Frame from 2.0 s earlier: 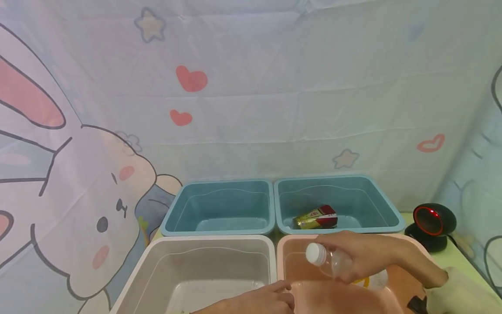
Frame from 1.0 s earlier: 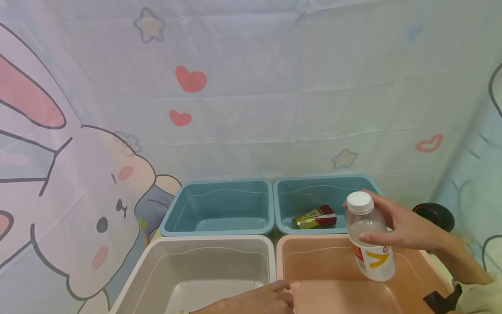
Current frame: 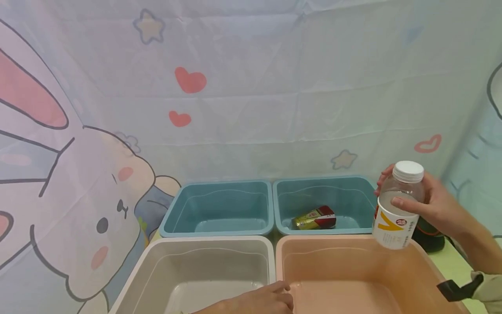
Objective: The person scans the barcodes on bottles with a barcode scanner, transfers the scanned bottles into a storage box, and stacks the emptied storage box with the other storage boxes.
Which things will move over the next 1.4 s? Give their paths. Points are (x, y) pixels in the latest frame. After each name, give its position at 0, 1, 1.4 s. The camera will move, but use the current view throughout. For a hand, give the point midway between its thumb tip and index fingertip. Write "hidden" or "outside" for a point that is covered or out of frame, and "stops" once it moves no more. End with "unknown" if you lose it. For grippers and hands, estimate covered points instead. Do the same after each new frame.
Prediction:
clear plastic bottle with white cap and white-yellow label: (400, 207) (420, 186) hidden
right hand: (377, 186) (396, 163) unknown

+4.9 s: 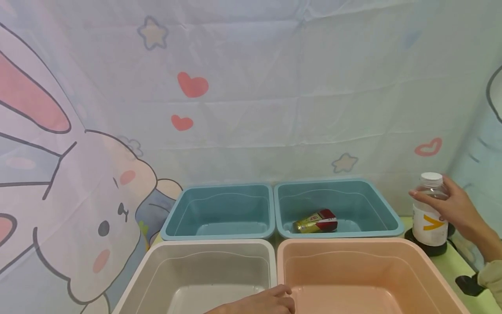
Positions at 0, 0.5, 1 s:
clear plastic bottle with white cap and white-yellow label: (430, 210) (423, 203) hidden
right hand: (403, 185) (390, 180) unknown

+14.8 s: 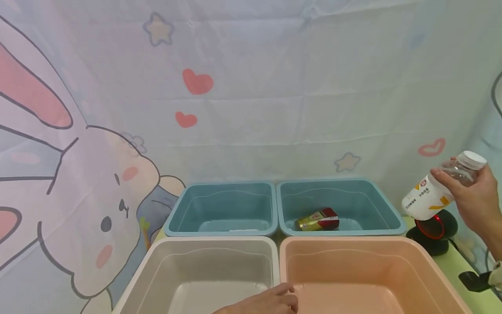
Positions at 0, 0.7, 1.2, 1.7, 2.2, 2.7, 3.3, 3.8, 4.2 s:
clear plastic bottle with white cap and white-yellow label: (442, 187) (438, 206) (432, 212) (433, 215) (432, 216) (433, 215) (439, 202) (408, 184) (364, 181)
right hand: (428, 165) (426, 183) (419, 188) (421, 192) (417, 194) (418, 192) (418, 175) (390, 163) (343, 164)

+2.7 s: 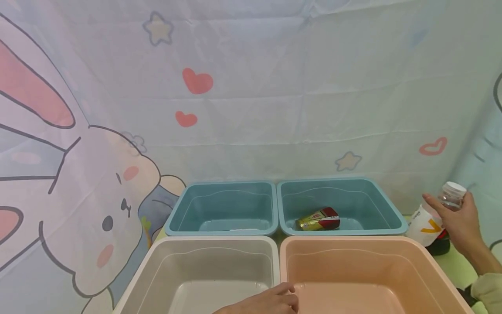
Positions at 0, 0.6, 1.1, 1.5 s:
clear plastic bottle with white cap and white-yellow label: (435, 215) (440, 202) (409, 184) (365, 180)
right hand: (420, 192) (419, 175) (391, 163) (344, 164)

